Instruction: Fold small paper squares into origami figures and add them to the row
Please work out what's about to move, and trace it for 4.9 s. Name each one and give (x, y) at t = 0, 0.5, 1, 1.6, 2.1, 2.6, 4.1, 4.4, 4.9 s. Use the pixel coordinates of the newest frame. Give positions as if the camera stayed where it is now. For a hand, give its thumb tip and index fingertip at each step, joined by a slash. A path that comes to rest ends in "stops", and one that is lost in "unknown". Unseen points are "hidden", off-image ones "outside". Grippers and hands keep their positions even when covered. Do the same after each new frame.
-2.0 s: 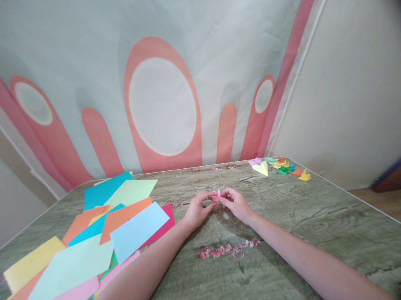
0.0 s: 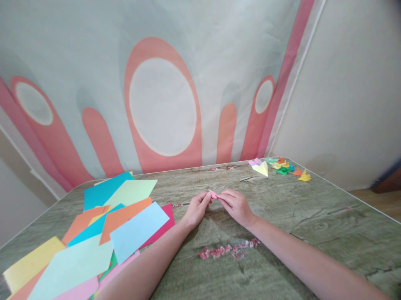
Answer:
pink origami crane: (214, 195) (215, 194) (214, 196) (217, 201) (219, 203) (220, 204) (287, 175) (314, 180) (312, 181)
left hand: (211, 194)/(214, 202) (215, 199)/(218, 198) (214, 200)/(212, 198) (218, 207)/(214, 197) (217, 207)/(219, 205) (216, 206)/(218, 206) (214, 204)/(217, 203) stops
right hand: (221, 200)/(214, 197) (220, 199)/(215, 194) (219, 201)/(217, 197) (218, 201)/(218, 206) (219, 207)/(220, 207) (220, 207)/(221, 208) (288, 177)/(288, 178) (316, 183)/(316, 184) (313, 184)/(314, 184)

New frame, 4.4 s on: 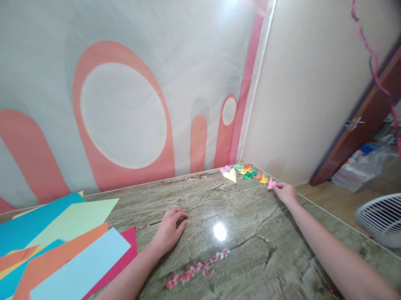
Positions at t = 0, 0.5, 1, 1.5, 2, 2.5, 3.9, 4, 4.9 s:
light blue paper sheet: (81, 268) (81, 268) (81, 268) (81, 268) (81, 268) (81, 268) (81, 268) (81, 268) (50, 270)
large orange paper sheet: (60, 254) (60, 254) (60, 254) (60, 254) (60, 254) (60, 254) (60, 254) (60, 254) outside
crimson paper sheet: (126, 256) (126, 256) (126, 256) (126, 256) (126, 256) (126, 256) (126, 256) (126, 256) (94, 249)
left hand: (186, 221)/(189, 220) (186, 220)/(189, 219) (186, 220)/(189, 219) (186, 220)/(189, 219) (187, 221)/(189, 220) (183, 237)/(185, 226) (45, 284)/(49, 270) (45, 279)/(46, 273) outside/(79, 255)
right hand: (274, 186)/(274, 187) (271, 187)/(273, 187) (271, 186)/(273, 187) (272, 186)/(274, 187) (267, 180)/(268, 175) (195, 244)/(187, 244) (179, 265)/(169, 272) (163, 289)/(152, 289) outside

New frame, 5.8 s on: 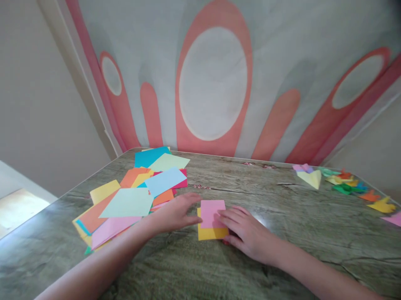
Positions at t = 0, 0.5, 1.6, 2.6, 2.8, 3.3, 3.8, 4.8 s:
small yellow paper square: (212, 232) (223, 224) (238, 210) (194, 177) (170, 181) (160, 186) (158, 187) (155, 188)
small pink paper square: (213, 213) (233, 208) (250, 191) (206, 202) (187, 194) (183, 188) stops
pale green paper sheet: (128, 203) (128, 203) (128, 203) (128, 203) (128, 203) (128, 203) (128, 203) (116, 199)
left hand: (201, 222)/(204, 199) (221, 231)/(225, 203) (231, 215)/(230, 200) (190, 180)/(188, 163) (169, 182)/(165, 168) (154, 217)/(168, 190) (158, 205)/(164, 197) (146, 210)/(159, 193)
right hand: (225, 242)/(215, 219) (236, 229)/(234, 213) (252, 204)/(250, 196) (213, 223)/(209, 205) (189, 212)/(190, 198) (172, 217)/(171, 213) (169, 210)/(171, 207) (162, 198)/(165, 200)

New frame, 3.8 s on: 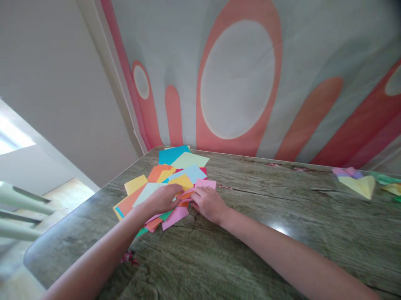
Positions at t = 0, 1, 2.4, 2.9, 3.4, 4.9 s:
small yellow paper square: (181, 182) (178, 183) (168, 179) (182, 183) stops
small pink paper square: (206, 185) (206, 185) (197, 172) (200, 177) (206, 173) (206, 173)
small pink paper square: hidden hidden hidden hidden (229, 211) (245, 188)
small orange paper square: hidden hidden hidden (193, 215) (239, 206) (253, 203)
pale green paper sheet: (147, 193) (149, 190) hidden (149, 188) (157, 195) (157, 195)
left hand: (181, 199)/(186, 192) (171, 203)/(181, 188) (171, 188)/(171, 194) (175, 196)/(181, 190) (220, 205)/(219, 189) (247, 197)/(249, 189)
right hand: (191, 205)/(193, 202) (185, 193)/(188, 195) (162, 215)/(163, 213) (208, 217)/(201, 211) (257, 209)/(246, 203) (267, 200)/(266, 206)

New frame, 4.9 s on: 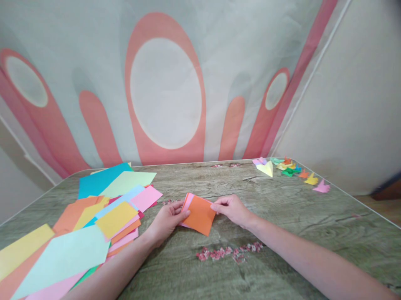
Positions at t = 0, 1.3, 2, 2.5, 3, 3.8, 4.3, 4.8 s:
small pink paper square: (188, 203) (187, 205) (186, 201) (185, 200) (149, 203) (132, 203) stops
small orange paper square: (200, 215) (201, 218) (199, 217) (197, 217) (202, 202) (196, 206) (195, 210) (179, 196)
small lavender paper square: hidden hidden hidden hidden hidden (191, 191) (192, 193) (205, 189)
left hand: (192, 212)/(195, 201) (191, 212)/(193, 199) (190, 207)/(191, 200) (187, 207)/(188, 198) (144, 195)/(149, 188) (181, 207)/(178, 200) (184, 210)/(184, 208) (168, 196)/(167, 195)
right hand: (211, 207)/(213, 212) (213, 207)/(213, 211) (214, 203)/(211, 205) (212, 210)/(213, 217) (216, 202)/(214, 205) (213, 207)/(213, 210) (213, 208)/(213, 210) (220, 198)/(220, 199)

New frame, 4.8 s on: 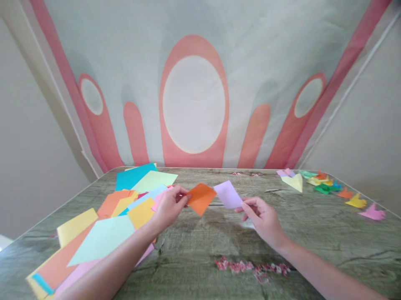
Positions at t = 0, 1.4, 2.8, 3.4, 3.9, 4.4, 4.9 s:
small orange paper square: (201, 198) (176, 213) stops
small lavender paper square: (228, 195) (191, 202) (171, 202) stops
small lavender paper square: (229, 196) (223, 215) (230, 219) stops
left hand: (191, 197)/(190, 196) (184, 193)/(184, 189) (224, 228)/(230, 229) (221, 221)/(226, 210) (223, 225)/(225, 223) stops
right hand: (243, 206)/(242, 207) (241, 221)/(232, 220) (237, 224)/(237, 228) (238, 221)/(243, 226) (235, 220)/(240, 224) stops

